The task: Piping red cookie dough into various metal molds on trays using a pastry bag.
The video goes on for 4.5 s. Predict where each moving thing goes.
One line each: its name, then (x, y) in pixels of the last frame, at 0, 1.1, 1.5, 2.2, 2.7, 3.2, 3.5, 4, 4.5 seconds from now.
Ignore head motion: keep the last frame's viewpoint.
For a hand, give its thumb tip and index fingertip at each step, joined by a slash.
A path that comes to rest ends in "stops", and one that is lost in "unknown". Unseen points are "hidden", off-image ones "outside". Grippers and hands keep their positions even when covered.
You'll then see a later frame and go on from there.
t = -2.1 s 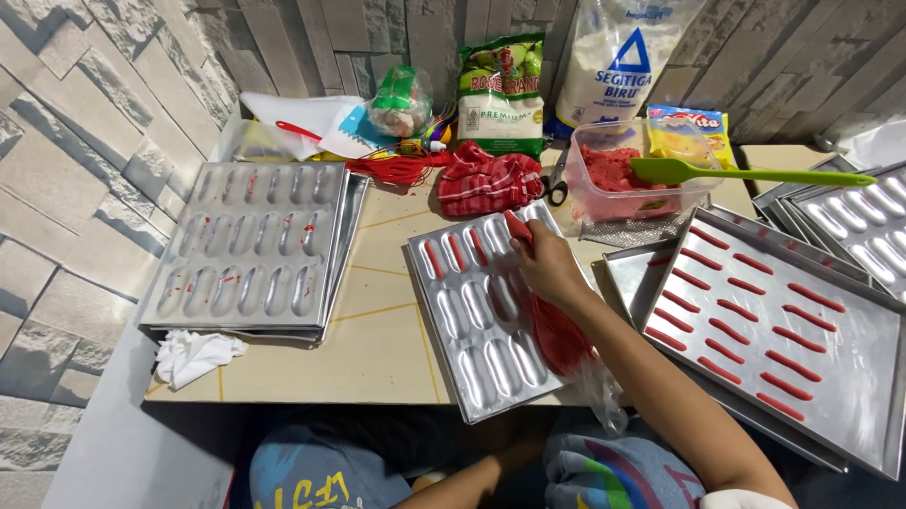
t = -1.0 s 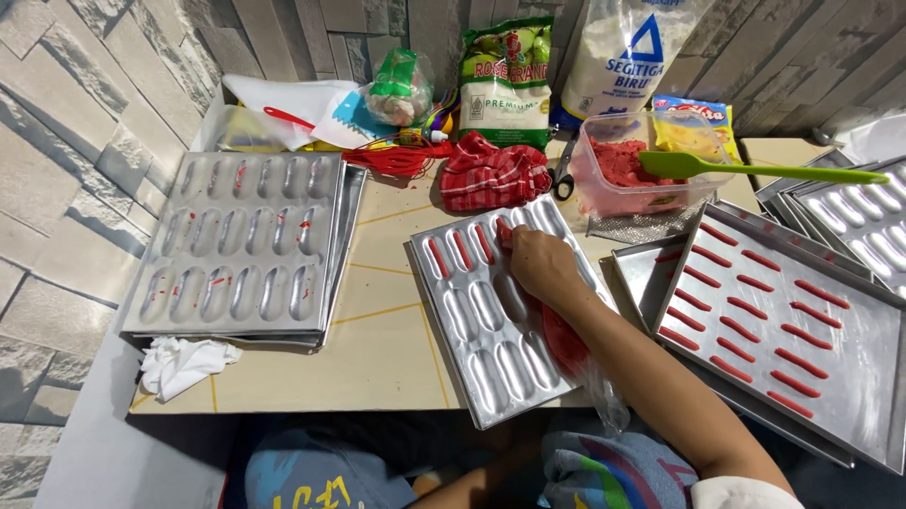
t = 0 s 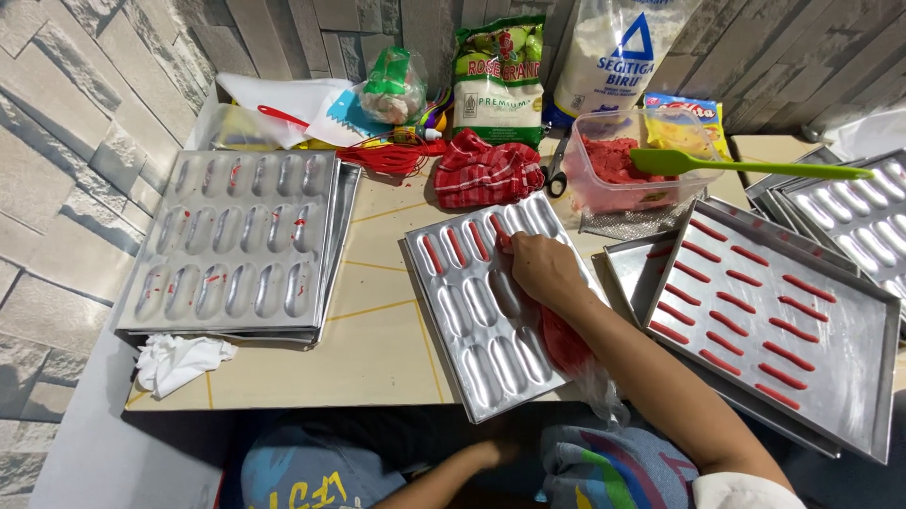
piping bag of red dough: (562, 336) (560, 333) (561, 335) (562, 338) (566, 340) (567, 338) (562, 332) (559, 310) (564, 299)
left hand: outside (429, 203)/(442, 202) (431, 199)/(448, 212) (429, 198)/(450, 215) (430, 198)/(451, 215) (432, 200)/(451, 216) (432, 201)/(449, 216) (399, 220)/(407, 204) (393, 216)/(407, 204)
right hand: (524, 247)/(525, 258) (522, 247)/(522, 255) (528, 248)/(524, 256) (530, 255)/(528, 263) (528, 258)/(528, 266) (525, 265)/(527, 267) (527, 267)/(530, 272) (563, 261)/(546, 208) (552, 231)/(561, 216)

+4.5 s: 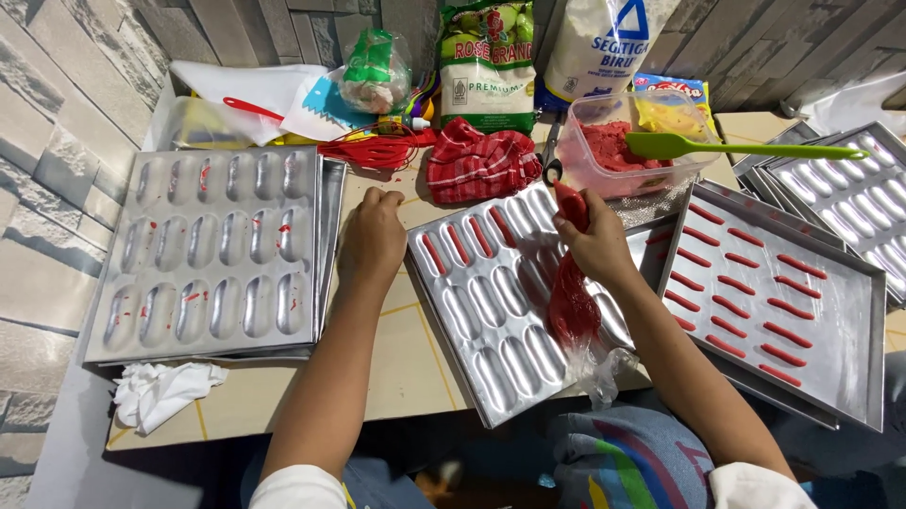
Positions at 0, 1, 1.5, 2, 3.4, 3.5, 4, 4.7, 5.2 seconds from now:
piping bag of red dough: (572, 294) (559, 313) (565, 303) (565, 314) (559, 320) (559, 318) (562, 321) (567, 326) (570, 328)
metal cookie mold tray: (515, 298) (515, 298) (519, 315) (510, 309) (498, 305) (498, 305) (502, 305) stops
left hand: (386, 216)/(401, 203) (458, 187)/(485, 177) (452, 203)/(468, 191) (446, 200)/(463, 196) (451, 204)/(469, 203) stops
right hand: (556, 224)/(563, 208) (529, 232)/(542, 218) (538, 223)/(535, 199) (533, 242)/(532, 238) (509, 232)/(518, 238) (510, 232)/(518, 239) (512, 236)/(521, 243) (519, 245)/(525, 251) (523, 247)/(530, 258)

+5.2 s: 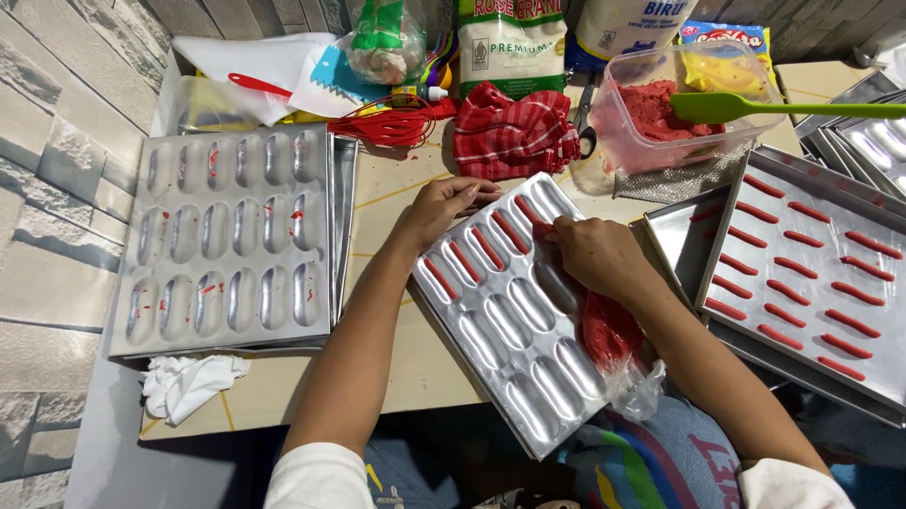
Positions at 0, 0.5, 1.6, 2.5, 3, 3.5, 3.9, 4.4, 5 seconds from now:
piping bag of red dough: (607, 321) (610, 324) (608, 310) (612, 285) (594, 276) (549, 283) (568, 288) stops
right hand: (555, 233)/(564, 244) (561, 239)/(569, 248) (583, 227)/(580, 242) (615, 221)/(609, 199) (603, 211)/(589, 208) (577, 230)/(572, 195) (596, 223)/(597, 219) (603, 213)/(587, 211) (627, 211)/(602, 229)

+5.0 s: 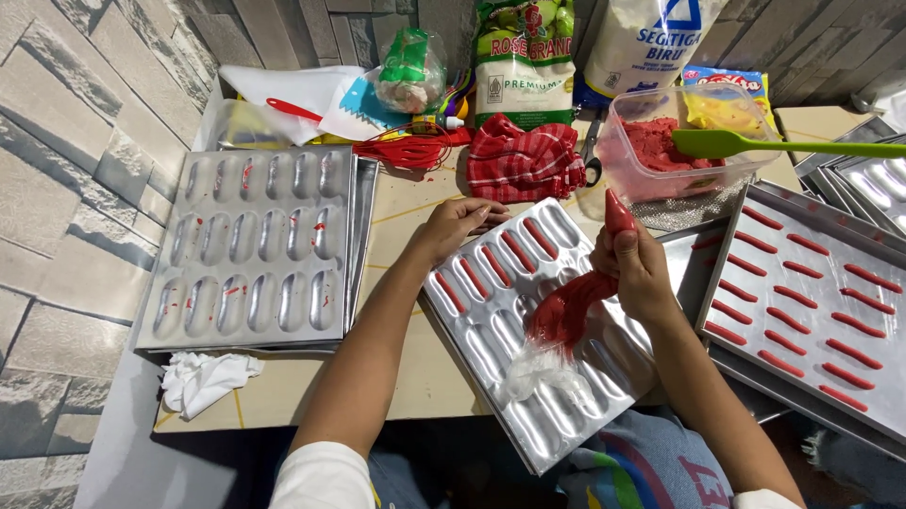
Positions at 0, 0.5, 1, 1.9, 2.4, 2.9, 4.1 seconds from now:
piping bag of red dough: (569, 305) (630, 336) (614, 324) (614, 324) (609, 326) (609, 329) (617, 336)
right hand: (630, 231)/(606, 249) (611, 262)/(618, 258) (571, 246)/(581, 241) (566, 238)/(579, 239) (570, 239)/(578, 238) (575, 239)/(581, 243) (587, 247)/(589, 249)

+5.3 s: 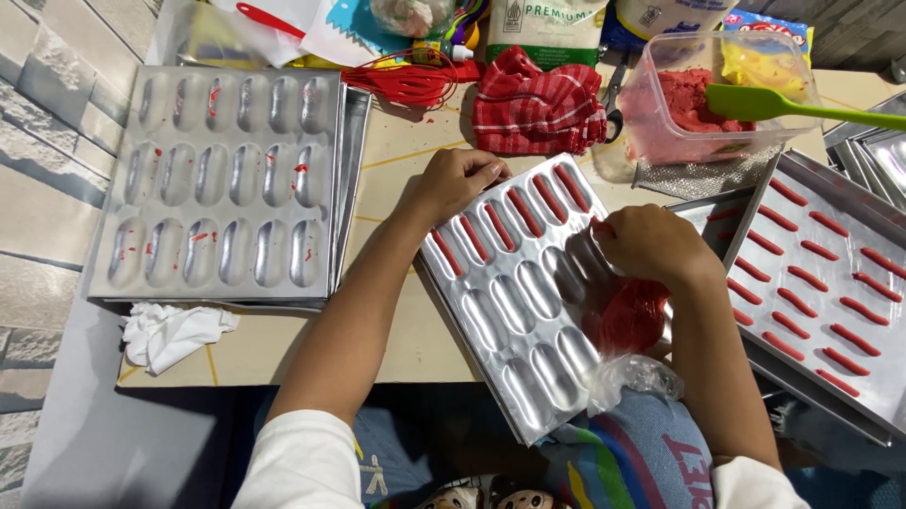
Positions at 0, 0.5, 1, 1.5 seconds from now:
metal cookie mold tray: (544, 293) (544, 297) (546, 293) (553, 256)
left hand: (500, 166)/(507, 169) (470, 139)/(485, 128) (541, 469)/(539, 405) (559, 402)/(549, 350)
right hand: (606, 234)/(611, 249) (622, 221)/(625, 221) (655, 219)/(639, 218) (618, 257)/(591, 249)

